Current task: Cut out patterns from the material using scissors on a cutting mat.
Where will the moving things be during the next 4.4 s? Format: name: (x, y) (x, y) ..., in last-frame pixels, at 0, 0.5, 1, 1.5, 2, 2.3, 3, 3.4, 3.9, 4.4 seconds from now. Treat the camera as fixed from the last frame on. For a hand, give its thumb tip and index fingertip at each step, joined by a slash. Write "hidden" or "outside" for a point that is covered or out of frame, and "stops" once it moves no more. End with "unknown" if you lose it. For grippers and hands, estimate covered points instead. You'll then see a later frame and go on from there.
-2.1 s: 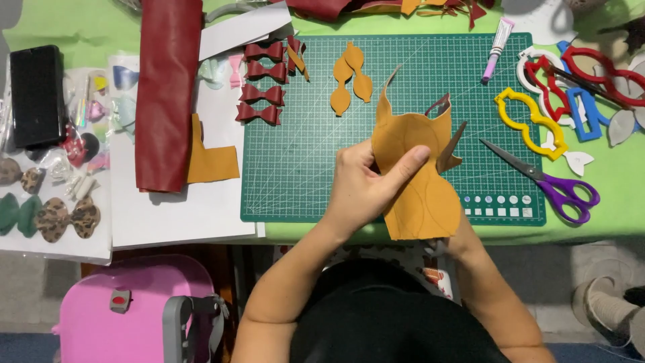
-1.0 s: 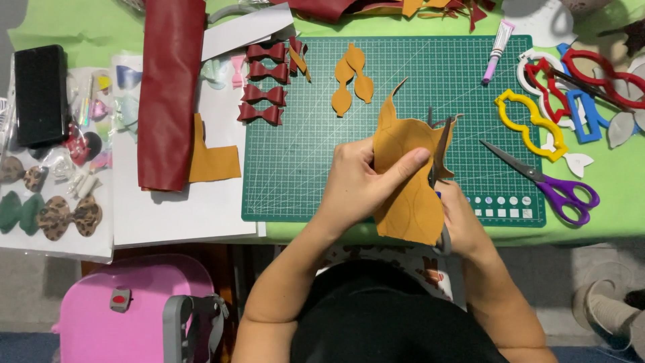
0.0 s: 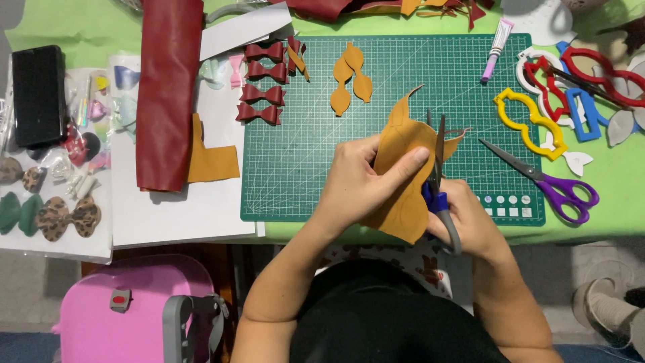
left hand: (423, 154)/(387, 182) (425, 157)/(389, 183) (429, 152)/(398, 181) (426, 157)/(389, 186) (424, 159)/(418, 124) (426, 158)/(417, 100) (432, 165)/(413, 91) (430, 166)/(412, 105) (425, 153)/(421, 157) (421, 158)/(417, 160)
right hand: (406, 210)/(422, 217) (408, 211)/(422, 213) (413, 217)/(422, 220) (415, 219)/(424, 218) (419, 223)/(430, 222) (417, 223)/(428, 221) (419, 217)/(435, 218) (419, 213)/(438, 219) (412, 213)/(417, 213) (421, 219)/(427, 213)

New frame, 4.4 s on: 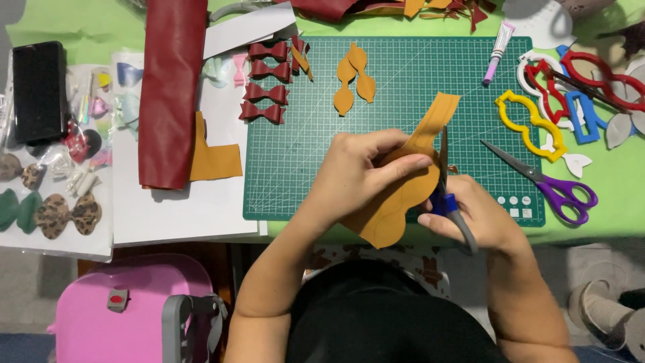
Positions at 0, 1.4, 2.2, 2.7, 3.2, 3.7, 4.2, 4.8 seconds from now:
blue and grey handled scissors: (443, 192) (452, 172) (516, 134) (498, 152) (480, 162) (439, 227) (436, 196) (434, 192)
mustard leather sheet with traced patterns: (402, 190) (410, 189) (442, 146) (423, 123) (423, 118) (414, 132) (422, 128) (421, 121)
left hand: (421, 157)/(416, 159) (427, 153)/(416, 159) (402, 154)/(415, 120) (428, 160)/(418, 120) (432, 147)/(415, 156) (420, 140)/(417, 144) (421, 152)/(415, 159) (423, 156)/(415, 164)
right hand: (419, 219)/(426, 212) (414, 192)/(418, 199) (484, 122)/(485, 119) (472, 126)/(473, 124) (450, 146)/(449, 151) (420, 249)/(423, 245) (413, 221)/(421, 219) (410, 218)/(420, 216)

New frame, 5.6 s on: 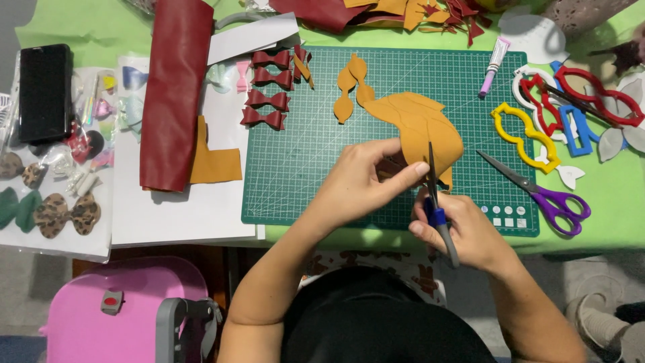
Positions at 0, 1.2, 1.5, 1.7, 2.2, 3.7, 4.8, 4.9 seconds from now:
mustard leather sheet with traced patterns: (423, 128) (409, 124) (414, 124) (417, 124) (420, 119) (432, 125) (441, 131) (444, 129)
left hand: (430, 166)/(418, 175) (422, 160)/(406, 181) (414, 163)/(404, 183) (418, 162)/(407, 187) (418, 164)/(398, 188) (419, 167)/(406, 188) (420, 166)/(420, 177) (422, 162)/(425, 173)
right hand: (409, 226)/(420, 227) (397, 226)/(403, 230) (398, 226)/(404, 228) (398, 227)/(404, 227) (401, 224)/(410, 228) (404, 225)/(416, 237) (407, 229)/(424, 240) (407, 228)/(422, 238)

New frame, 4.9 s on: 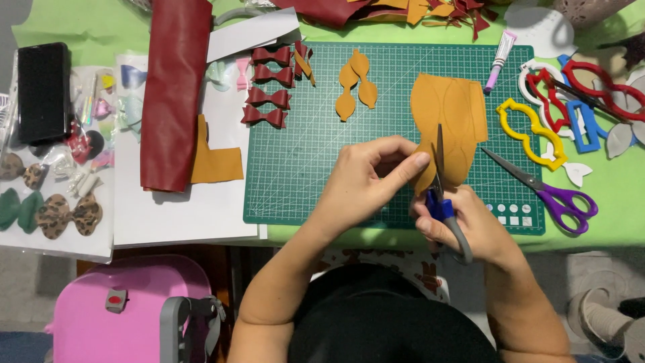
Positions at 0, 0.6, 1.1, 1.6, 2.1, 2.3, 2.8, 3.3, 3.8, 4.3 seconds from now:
mustard leather sheet with traced patterns: (448, 123) (454, 128) (460, 127) (469, 129) (470, 129) (464, 130) (443, 126) stops
left hand: (425, 157)/(429, 168) (424, 161)/(428, 170) (424, 163)/(432, 168) (423, 164)/(430, 169) (425, 166)/(430, 172) (424, 159)/(426, 162) (418, 158)/(418, 163) (416, 157)/(416, 169) (418, 161)/(417, 172) (424, 157)/(420, 160)
right hand: (410, 224)/(426, 234) (411, 223)/(422, 227) (412, 223)/(424, 223) (414, 222)/(428, 221) (416, 220)/(435, 223) (416, 221)/(432, 223) (404, 215)/(412, 215) (394, 219)/(412, 221) (394, 210)/(410, 222) (394, 208)/(410, 219)

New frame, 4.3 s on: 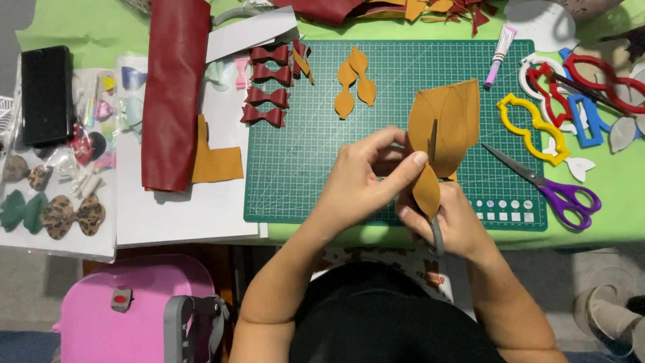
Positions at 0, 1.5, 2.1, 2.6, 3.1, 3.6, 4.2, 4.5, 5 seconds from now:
mustard leather sheet with traced patterns: (443, 125) (445, 126) (440, 128) (444, 135) (449, 146) (450, 148) (450, 153) (450, 156) (449, 158)
left hand: (422, 156)/(418, 159) (428, 143)/(424, 159) (421, 147)/(421, 161) (422, 154)/(423, 162) (427, 156)/(423, 177) (426, 162)/(422, 173) (419, 155)/(416, 173) (419, 159)/(416, 177) (420, 154)/(428, 165)
right hand: (394, 207)/(410, 218) (390, 212)/(398, 210) (397, 207)/(409, 221) (402, 205)/(413, 213) (415, 210)/(408, 203) (412, 219)/(423, 219) (412, 217)/(424, 222) (415, 218)/(432, 225) (413, 215)/(428, 220)

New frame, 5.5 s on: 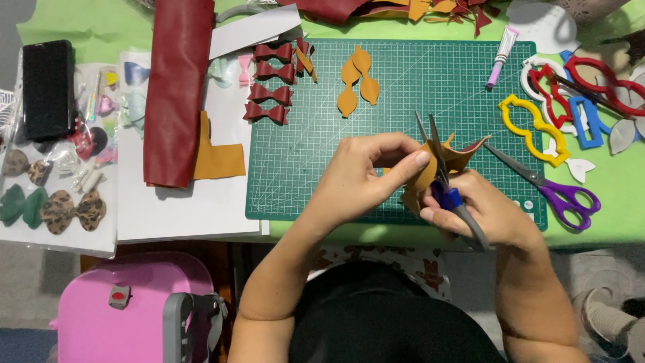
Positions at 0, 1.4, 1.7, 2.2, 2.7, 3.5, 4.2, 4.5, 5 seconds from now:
blue and grey handled scissors: (444, 187) (439, 186) (434, 188) (468, 178) (544, 139) (519, 138) (462, 194) (439, 197) (440, 196)
mustard leather sheet with traced patterns: (451, 158) (454, 163) (455, 167) (451, 157) (443, 151) (433, 110) (405, 113) (414, 129) (415, 126)
mustard leather bow cutout: hidden (426, 178) (424, 176) (411, 168) (379, 79) (357, 67) stops
left hand: (424, 154)/(430, 165) (429, 160)/(428, 180) (429, 158)/(428, 179) (415, 148)/(421, 166) (377, 39)/(378, 57) (437, 177)/(441, 139) (410, 135)/(408, 142) (417, 152)/(420, 152) (418, 159)/(422, 157)
right hand: (421, 214)/(437, 219) (408, 211)/(419, 221) (399, 208)/(408, 221) (414, 192)/(434, 191) (483, 134)/(507, 140) (461, 139)/(489, 149) (434, 222)/(433, 220) (414, 222)/(419, 217) (411, 220)/(418, 212)

